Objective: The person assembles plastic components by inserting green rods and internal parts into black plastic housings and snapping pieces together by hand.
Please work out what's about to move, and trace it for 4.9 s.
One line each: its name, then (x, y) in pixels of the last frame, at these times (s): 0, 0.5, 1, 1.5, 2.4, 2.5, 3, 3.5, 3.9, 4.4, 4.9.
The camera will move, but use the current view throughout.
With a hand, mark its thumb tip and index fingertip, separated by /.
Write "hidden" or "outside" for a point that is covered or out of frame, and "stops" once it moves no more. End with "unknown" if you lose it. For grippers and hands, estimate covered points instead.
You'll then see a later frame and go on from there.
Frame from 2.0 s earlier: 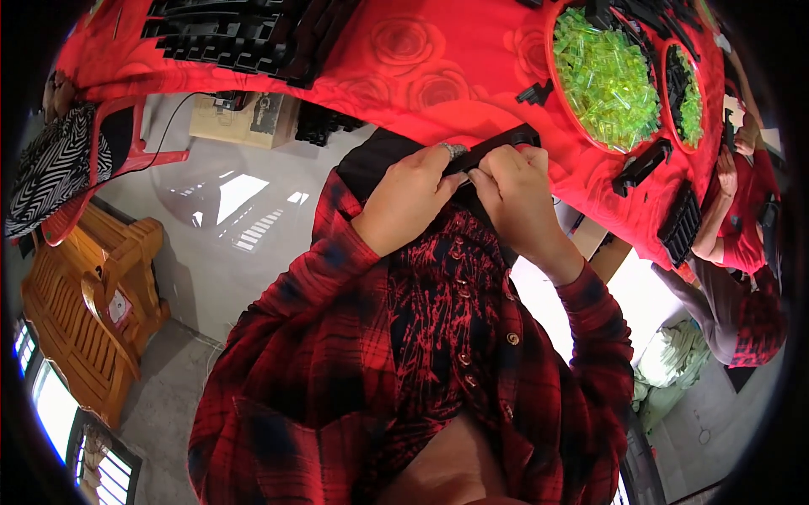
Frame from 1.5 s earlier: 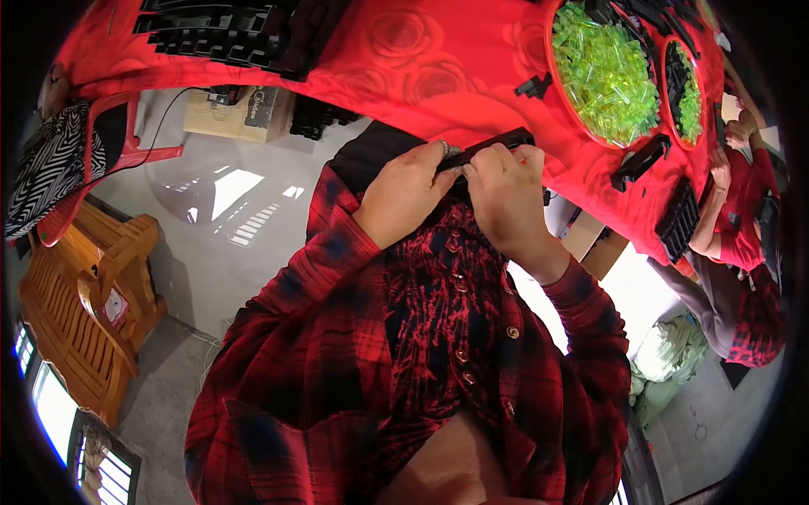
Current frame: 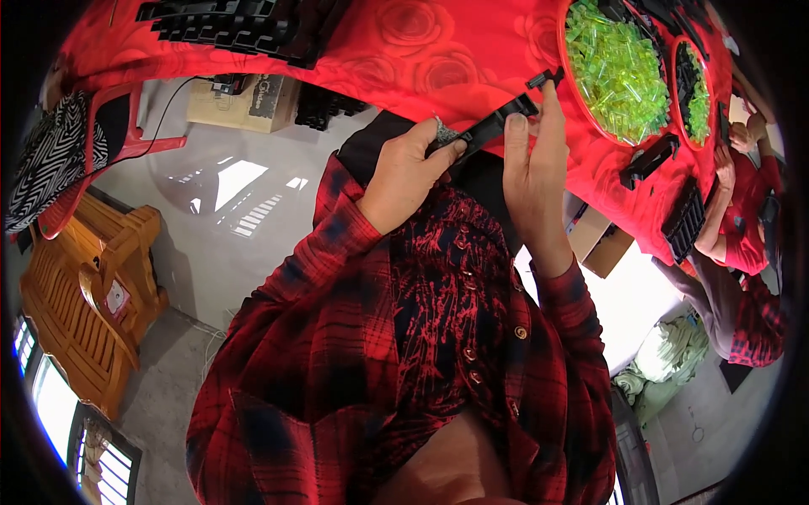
long black plastic housing: (478, 135) (477, 137) (478, 141) (460, 87) (482, 90) stops
left hand: (460, 146)/(447, 155) (462, 147)/(451, 154) (464, 149)/(456, 154) (448, 97)/(438, 103) (470, 93)/(451, 66) (472, 90)/(452, 63) (472, 94)/(456, 53) (474, 95)/(451, 45) stops
right hand: (516, 120)/(543, 88) (507, 121)/(526, 89) (502, 126)/(529, 90) (578, 107)/(586, 89) (588, 48)/(601, 48) (585, 46)/(600, 47) (595, 48)/(611, 51) (523, 80)/(518, 71) (506, 91)/(509, 80) stops

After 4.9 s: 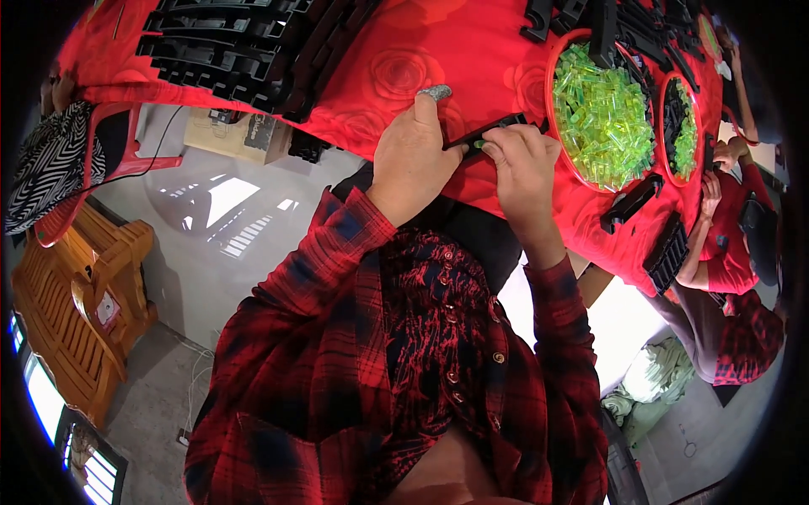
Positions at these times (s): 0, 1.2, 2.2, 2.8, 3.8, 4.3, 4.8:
small translucent green rod: (479, 144) hidden hidden (524, 164) (547, 169) (489, 146) (482, 145)
left hand: (460, 145)/(437, 97) (456, 150)/(438, 101) (461, 145)/(438, 94) (449, 133)/(433, 96) (448, 148)/(454, 124) (442, 159)/(442, 127) (439, 160)/(438, 133)
right hand: (491, 146)/(491, 138) (487, 148)/(481, 138) (480, 141)/(478, 132) (533, 171)/(540, 162) (554, 177)/(558, 169) (497, 149)/(503, 141) (490, 147)/(494, 141)

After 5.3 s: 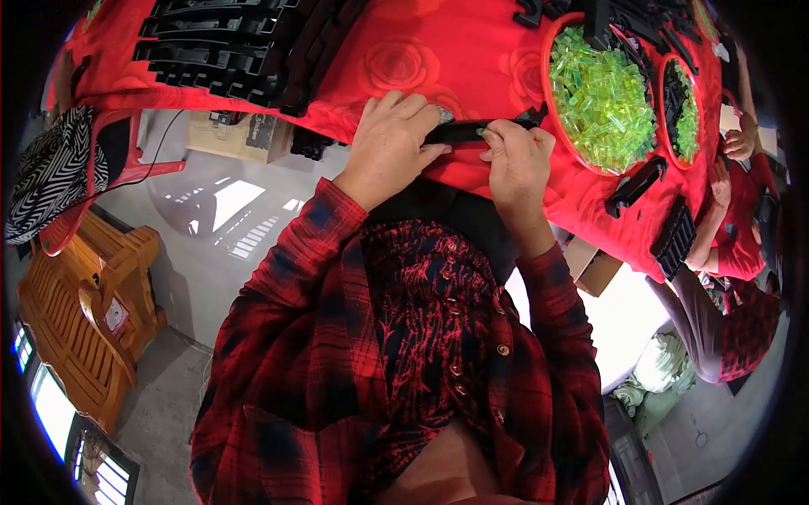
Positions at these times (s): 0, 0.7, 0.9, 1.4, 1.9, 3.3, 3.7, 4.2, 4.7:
long black plastic housing: (454, 131) (458, 130) (461, 133) (464, 155) (467, 180) (463, 221) stops
small translucent green rod: (482, 131) (522, 125) hidden hidden hidden hidden hidden hidden hidden
left hand: (442, 149)/(437, 124) (440, 147)/(438, 118) (439, 152)/(436, 122) (436, 171)/(434, 141) (451, 197)/(453, 164) (444, 224)/(463, 211) (450, 227)/(467, 211) (449, 223)/(460, 212) (446, 221)/(454, 211)
right hand: (487, 135)/(490, 128) (531, 130)/(541, 122) (591, 131)/(594, 126) (596, 127)/(601, 110) (549, 182)/(549, 163) (456, 253)/(489, 217) (455, 245)/(482, 210) stops

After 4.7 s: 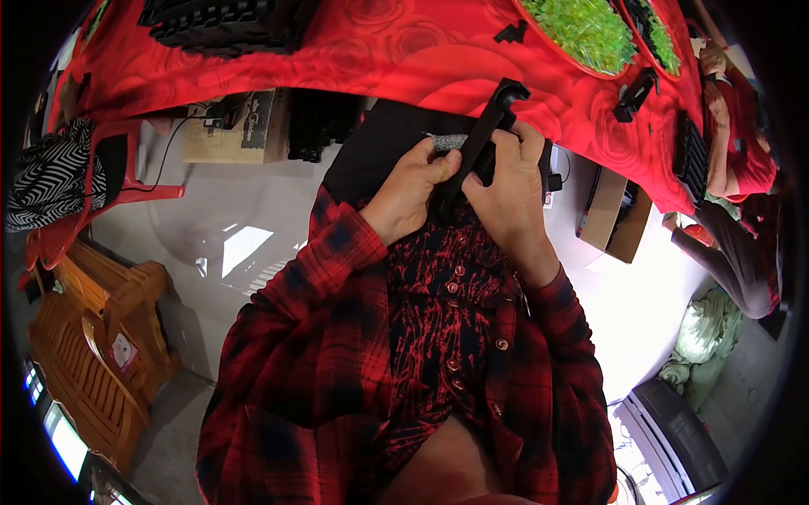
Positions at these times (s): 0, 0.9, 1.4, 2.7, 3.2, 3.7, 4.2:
long black plastic housing: (475, 149) (473, 147) (458, 168) (451, 150) (463, 154) (488, 139) (489, 145)
left hand: (458, 153)/(464, 146) (450, 137)/(463, 135) (419, 97)/(452, 115) (429, 94)/(470, 100) (450, 108)/(481, 112) (462, 129)/(494, 155) (463, 131)/(480, 155)
right hand: (476, 173)/(498, 131) (500, 170)/(517, 126) (534, 180)/(545, 146) (496, 197)/(495, 173) (470, 192)/(472, 134) (487, 174)/(502, 124) (479, 171)/(498, 134)

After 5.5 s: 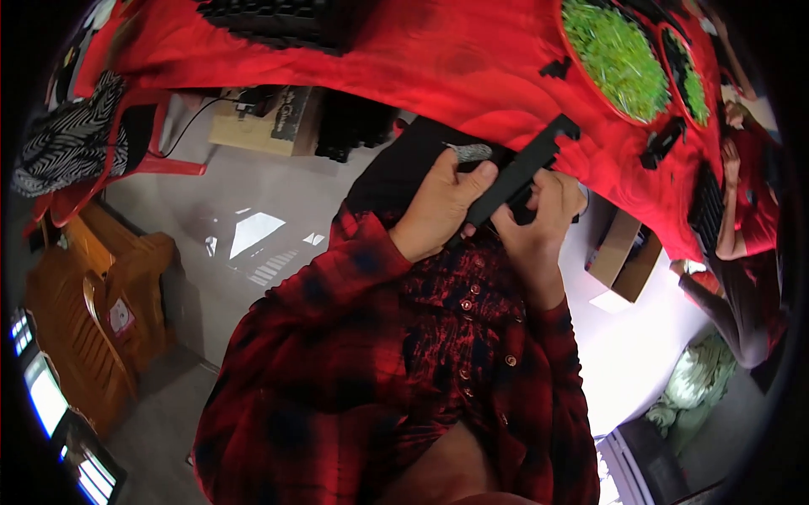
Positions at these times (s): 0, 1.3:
long black plastic housing: (511, 179) (336, 169)
left hand: (488, 159)/(486, 167) (344, 192)/(330, 183)
right hand: (498, 200)/(526, 170) (539, 125)/(533, 106)

